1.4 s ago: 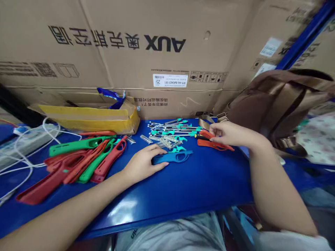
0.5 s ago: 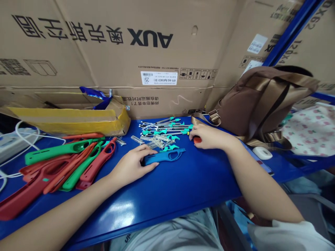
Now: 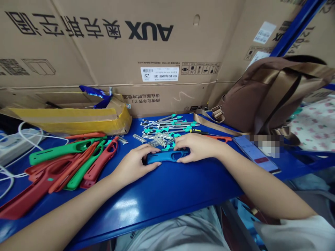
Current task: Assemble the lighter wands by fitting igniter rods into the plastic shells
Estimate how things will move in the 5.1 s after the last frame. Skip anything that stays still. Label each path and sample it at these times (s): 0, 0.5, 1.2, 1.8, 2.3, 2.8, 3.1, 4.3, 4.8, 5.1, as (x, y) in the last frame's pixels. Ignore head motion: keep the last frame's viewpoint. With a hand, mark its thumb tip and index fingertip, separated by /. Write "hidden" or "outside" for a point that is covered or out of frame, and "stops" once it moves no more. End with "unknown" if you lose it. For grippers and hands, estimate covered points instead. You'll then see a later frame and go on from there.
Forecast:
blue lighter shell half (open inner side): (166, 155) (164, 157) (170, 147) (175, 134) (175, 167) (170, 169) (169, 169) (166, 154) (161, 155) (160, 156)
blue lighter shell half (cover): (166, 159) (165, 160) (171, 163) (174, 162) (166, 154) (166, 153) (165, 153) (160, 143) (158, 143) (154, 144)
metal igniter rod with wires: hidden hidden hidden hidden hidden hidden hidden (176, 133) (179, 137) (170, 147)
left hand: (160, 162)/(160, 152) (162, 164)/(162, 154) (162, 170)/(157, 139) (165, 185)/(175, 175) (154, 162)/(168, 154) (164, 182)/(173, 167) (163, 184)/(171, 166) (158, 165)/(165, 152) (157, 162)/(159, 155) (159, 152)/(160, 154)
right hand: (178, 161)/(175, 156) (171, 163)/(171, 155) (174, 147)/(175, 148) (179, 133)/(181, 132) (179, 165)/(179, 164) (182, 132)/(179, 133) (181, 133)/(181, 133) (183, 135)/(186, 138) (187, 140)/(189, 140) (174, 149)/(181, 149)

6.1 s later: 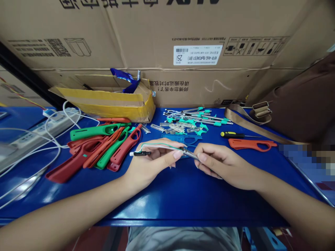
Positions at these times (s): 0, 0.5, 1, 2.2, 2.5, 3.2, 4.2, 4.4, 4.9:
metal igniter rod with wires: (192, 155) (193, 156) (192, 154) (200, 145) (201, 149) (214, 145) (204, 148) (205, 149) (206, 151)
left hand: (183, 154)/(184, 147) (183, 159)/(187, 149) (182, 159)/(186, 149) (183, 146)/(181, 137) (186, 154)/(186, 150) (182, 161)/(188, 148) (177, 157)/(180, 146) stops
right hand: (196, 156)/(201, 169) (197, 153)/(199, 171) (197, 153)/(201, 162) (207, 147)/(206, 146) (206, 146)/(203, 146) (209, 148)/(227, 148) (205, 146)/(210, 148) (204, 146)/(212, 149) (203, 151)/(209, 149)

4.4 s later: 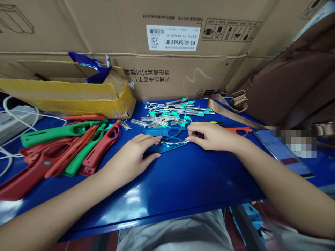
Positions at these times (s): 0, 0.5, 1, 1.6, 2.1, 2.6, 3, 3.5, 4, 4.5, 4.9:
metal igniter rod with wires: (188, 141) (190, 143) (192, 149) (183, 150) (179, 152) (179, 151) (181, 151) (182, 151) (181, 151) (181, 150) (179, 149)
left hand: (161, 153)/(163, 140) (162, 153)/(164, 139) (158, 155)/(162, 141) (159, 156)/(163, 146) (161, 156)/(166, 145) (160, 153)/(166, 147) (159, 150)/(165, 149) (160, 150)/(164, 150) (162, 148)/(167, 148) (163, 149)/(167, 149) (166, 158)/(166, 142)
right hand: (187, 138)/(195, 140) (187, 143)/(193, 141) (188, 144)/(195, 144) (183, 150)/(184, 147) (179, 154)/(176, 156) (180, 154)/(178, 154) (183, 152)/(183, 152) (181, 155)/(180, 157) (177, 157)/(178, 154) (172, 149)/(168, 148) (173, 146)/(166, 145)

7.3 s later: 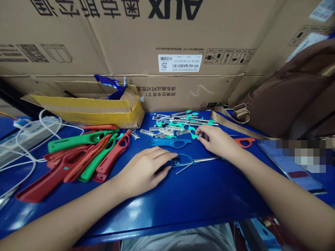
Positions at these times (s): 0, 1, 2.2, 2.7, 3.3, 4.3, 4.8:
small green plastic trigger: (194, 135) (176, 158) (180, 160) stops
left hand: (169, 166)/(179, 157) (173, 160)/(173, 163) (173, 169)/(175, 160) (172, 169)/(175, 159) (172, 171)/(175, 162) (172, 169)/(181, 157) (172, 170)/(180, 161)
right hand: (198, 137)/(196, 136) (181, 163)/(180, 162) (187, 161)/(188, 166) (187, 160)/(190, 165) (187, 162)/(190, 167) (187, 163)/(190, 168) (186, 163)/(188, 168)

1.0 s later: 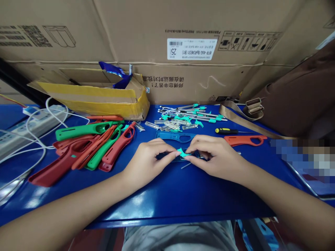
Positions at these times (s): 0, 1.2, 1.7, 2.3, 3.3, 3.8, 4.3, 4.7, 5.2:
left hand: (179, 154)/(178, 157) (178, 163)/(180, 154) (177, 163)/(181, 153) (177, 165)/(180, 156) (177, 163)/(186, 151) (177, 164)/(186, 156) (174, 164)/(184, 154) stops
right hand: (187, 157)/(186, 157) (193, 155)/(194, 161) (193, 155)/(196, 160) (193, 156)/(196, 162) (193, 158)/(196, 163) (192, 158)/(193, 163) (188, 156)/(190, 157) (195, 164)/(192, 162) (195, 160)/(197, 158)

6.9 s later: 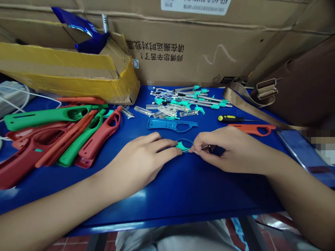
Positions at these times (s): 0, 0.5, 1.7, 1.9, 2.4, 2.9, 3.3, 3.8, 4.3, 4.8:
clear plastic gas tank: hidden hidden hidden hidden hidden (165, 112) (166, 116) (166, 137) (166, 139) (167, 141)
left hand: (170, 157)/(182, 152) (169, 158)/(183, 153) (171, 157)/(182, 153) (171, 158)/(182, 154) (173, 157)/(182, 154) (164, 115)/(168, 112) (168, 119)/(168, 115) (168, 141)/(169, 137) (169, 143)/(175, 138) (170, 144)/(177, 138)
right hand: (203, 151)/(200, 156) (203, 152)/(200, 156) (198, 155)/(193, 160) (196, 157)/(192, 160) (193, 150)/(189, 151) (188, 148)/(186, 150) (187, 150)/(184, 150) (184, 141)/(184, 144) (186, 142)/(184, 149) (186, 144)/(183, 150)

